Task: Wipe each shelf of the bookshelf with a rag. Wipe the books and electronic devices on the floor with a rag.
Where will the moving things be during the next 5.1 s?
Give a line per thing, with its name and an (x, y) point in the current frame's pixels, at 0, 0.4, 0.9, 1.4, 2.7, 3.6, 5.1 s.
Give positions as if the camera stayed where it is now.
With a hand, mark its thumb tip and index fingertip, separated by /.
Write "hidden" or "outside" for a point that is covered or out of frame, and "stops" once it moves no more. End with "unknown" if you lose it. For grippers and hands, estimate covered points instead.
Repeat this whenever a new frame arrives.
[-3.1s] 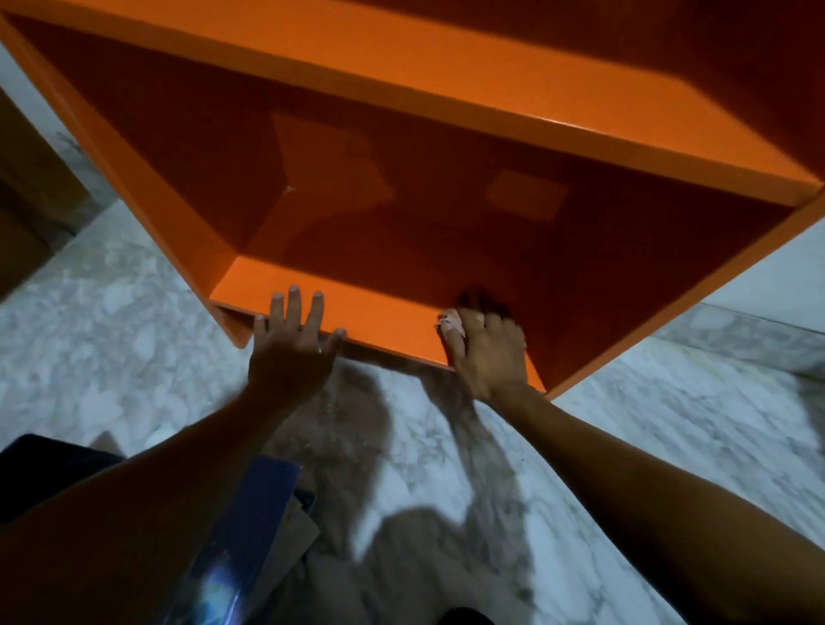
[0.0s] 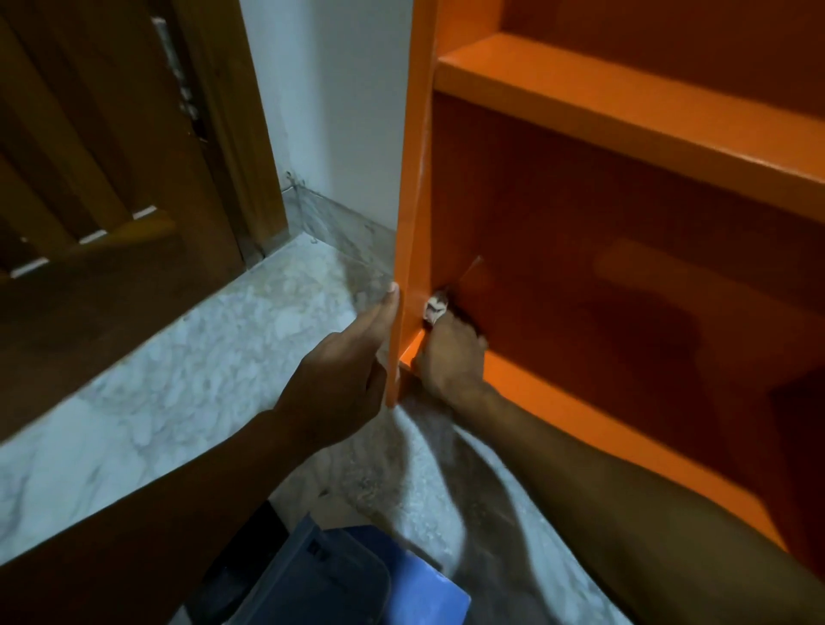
white rag with red stripes: (436, 308) (404, 376) (500, 457) (663, 560) (485, 601) outside hidden
blue Chinese math textbook: (361, 580) (361, 580) (361, 580) (361, 580) outside outside (435, 572)
left hand: (382, 347)/(396, 290) (400, 347)/(392, 284) (402, 428)/(412, 389) (427, 616)/(401, 538) (342, 607)/(279, 535) (328, 563)/(359, 528) (255, 404)/(358, 433)
right hand: (423, 343)/(428, 309) (415, 399)/(404, 345) (522, 483)/(520, 460) (703, 620)/(721, 590) (519, 623)/(525, 617) (726, 591)/(681, 603) unknown

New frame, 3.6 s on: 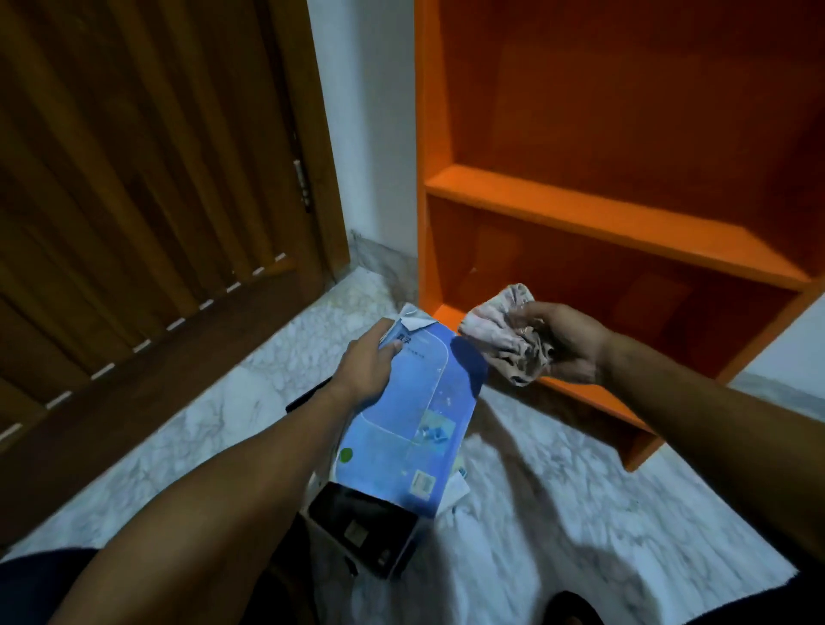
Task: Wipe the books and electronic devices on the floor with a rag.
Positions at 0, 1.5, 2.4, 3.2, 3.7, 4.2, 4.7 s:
white rag with red stripes: (507, 334) (505, 318) (449, 437) (499, 321) (467, 329) (579, 223) (475, 313)
blue Chinese math textbook: (407, 415) (438, 345) (410, 294) (443, 324) (423, 267) (440, 315) (415, 268)
left hand: (400, 338)/(409, 334) (392, 257)/(408, 269) (335, 236)/(352, 231) (411, 255)/(356, 223) (406, 278)/(397, 244) (405, 260)/(407, 220) (385, 226)/(393, 192)
right hand: (507, 318)/(495, 322) (533, 279)/(519, 273) (458, 432)/(443, 433) (470, 332)/(466, 319) (454, 345)/(442, 300) (603, 205)/(588, 192) (485, 332)/(466, 327)

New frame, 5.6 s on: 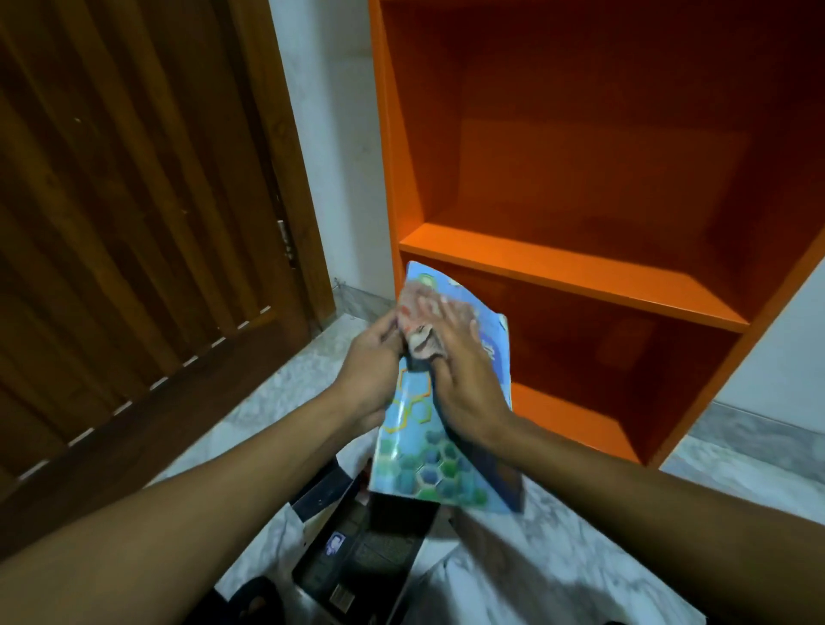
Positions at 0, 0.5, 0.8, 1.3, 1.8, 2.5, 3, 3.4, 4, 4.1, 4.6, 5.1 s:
white rag with red stripes: (429, 320) (379, 463) (461, 463) (482, 376) (505, 219) (523, 201) (516, 238) (478, 301) (449, 435) (452, 433) (458, 433) (495, 369)
blue Chinese math textbook: (442, 399) (374, 348) (362, 334) (414, 290) (424, 159) (458, 131) (452, 157) stops
black Cyber Law book: (365, 548) (365, 548) (365, 548) (365, 548) hidden hidden hidden hidden (383, 546) (386, 547) (388, 536) (393, 370)
left hand: (410, 332)/(426, 311) (319, 318)/(332, 299) (308, 294)/(321, 274) (342, 250)/(351, 207) (376, 187)/(379, 172) (430, 161)/(430, 149) (427, 185)/(418, 178) (400, 258)/(400, 254) (375, 520)/(349, 500) (372, 536)/(343, 503) (363, 494)/(359, 496) (350, 351)/(357, 347)
right hand: (439, 351)/(420, 303) (412, 468)/(378, 458) (452, 417)/(443, 416) (463, 318)/(458, 299) (504, 153)/(528, 137) (527, 146)/(532, 153) (513, 191)/(519, 195) (471, 274)/(481, 263) (449, 416)/(457, 404) (449, 416)/(456, 404) (458, 416)/(462, 411) (509, 357)/(512, 345)

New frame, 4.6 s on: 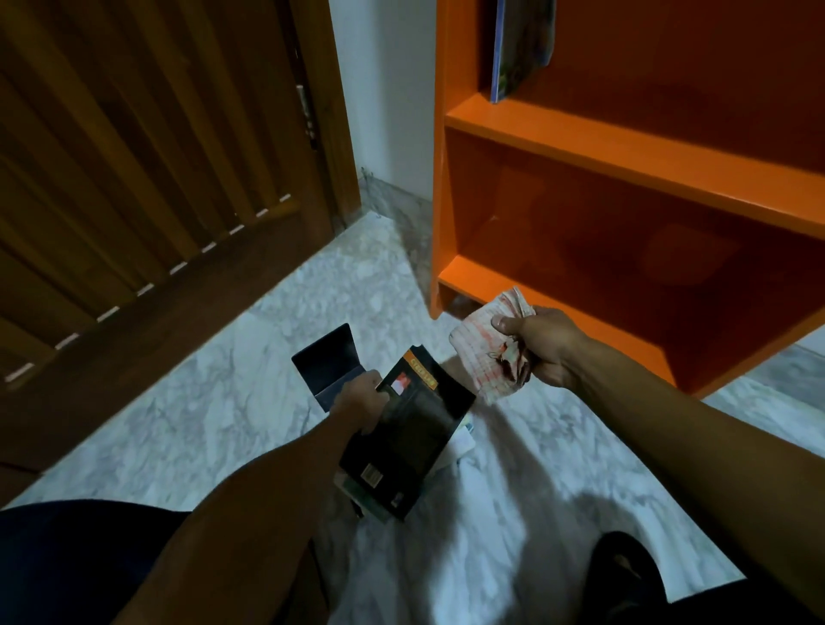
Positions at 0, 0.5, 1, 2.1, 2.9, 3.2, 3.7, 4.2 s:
white rag with red stripes: (492, 345) (546, 280) (558, 143) (530, 159) (446, 329) (509, 277) (492, 249) (511, 235)
black Cyber Law book: (406, 432) (432, 268) (492, 240) (505, 265) (356, 136) (404, 201) (437, 239) (458, 234)
left hand: (385, 394)/(381, 395) (381, 245)/(390, 241) (412, 211)/(428, 204) (437, 220)/(448, 230) (297, 159)/(311, 152) (335, 192)/(352, 191) (479, 192)/(416, 157) (403, 198)/(402, 157)
right hand: (495, 328)/(499, 323) (567, 267)/(571, 254) (554, 203)/(544, 127) (514, 206)/(510, 129) (456, 298)/(445, 309) (507, 247)/(474, 257) (457, 263)/(460, 225) (535, 204)/(517, 191)

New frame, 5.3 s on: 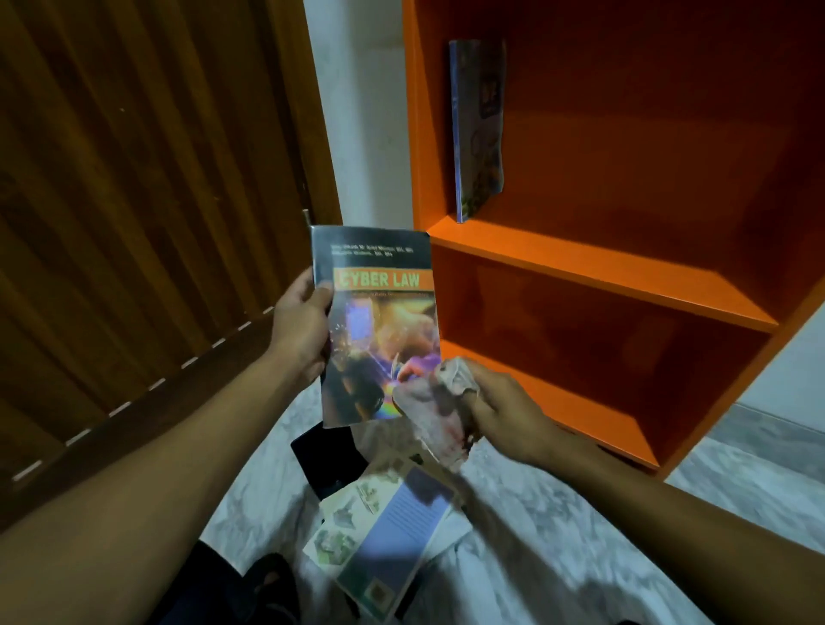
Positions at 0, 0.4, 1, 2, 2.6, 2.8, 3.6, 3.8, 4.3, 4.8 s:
white rag with red stripes: (437, 408) (485, 268) (388, 408) (491, 367) (563, 212) (576, 199) (568, 237) (538, 288) (500, 447) (496, 461)
black Cyber Law book: (376, 325) (416, 377) (394, 316) (426, 285) (510, 110) (511, 97) (489, 140) stops
white and lavender Kolam Hias book: (383, 533) (383, 533) (383, 533) (383, 533) (383, 533) (383, 533) (383, 533) (383, 533) (383, 533) (407, 518)
left hand: (327, 280)/(336, 264) (389, 317)/(400, 295) (339, 291)/(352, 273) (365, 294)/(373, 267) (454, 176)/(454, 170) (474, 164)/(473, 160) (465, 184)/(455, 174) (445, 237)/(442, 234) (392, 465)/(374, 441) (374, 531)/(346, 497)
right hand: (458, 383)/(440, 388) (486, 287)/(479, 245) (418, 425)/(376, 409) (478, 302)/(473, 305) (574, 126)/(598, 112) (585, 119)/(607, 109) (571, 170)/(584, 165) (532, 242)/(549, 227) (485, 417)/(489, 398) (474, 425)/(477, 409)

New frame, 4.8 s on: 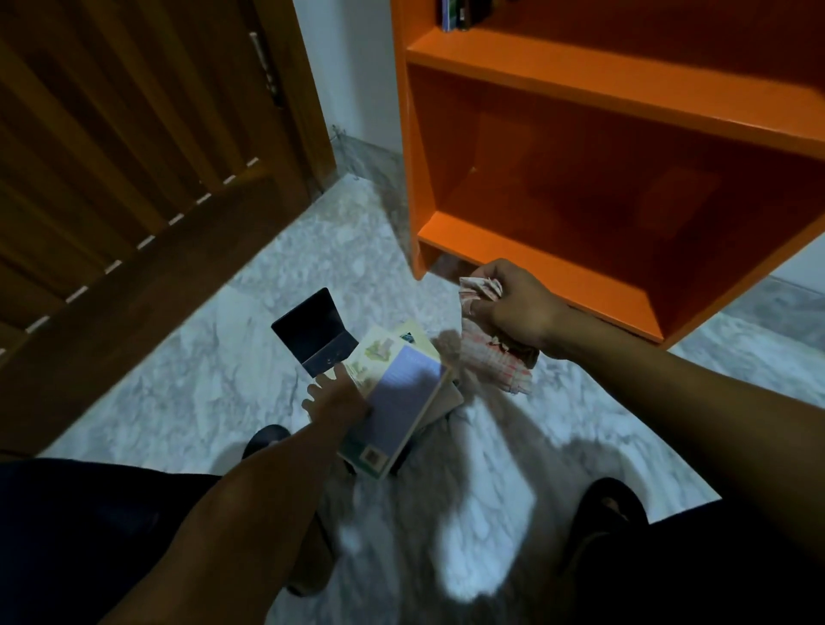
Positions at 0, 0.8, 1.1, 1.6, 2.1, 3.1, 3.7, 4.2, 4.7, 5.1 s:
white rag with red stripes: (491, 338) (513, 252) (569, 164) (531, 88) (415, 274) (397, 235) (456, 304) (509, 181) (424, 222) (553, 160)
white and lavender Kolam Hias book: (387, 399) (418, 262) (447, 30) hidden (379, 7) outside outside hidden hidden hidden
left hand: (367, 405)/(337, 375) (357, 262)/(360, 265) (328, 169)/(340, 161) (376, 166)/(389, 159) (308, 152)/(315, 135) (362, 167)/(378, 145) (285, 145)/(302, 121) (338, 151)/(308, 115) (388, 166)/(387, 127) (341, 165)/(342, 134)
right hand: (469, 300)/(473, 283) (524, 223)/(510, 234) (611, 128)/(587, 128) (549, 148)/(516, 65) (447, 298)/(412, 285) (410, 274)/(376, 231) (473, 257)/(451, 258) (469, 198)/(465, 179) (448, 253)/(414, 206) (596, 114)/(577, 101)

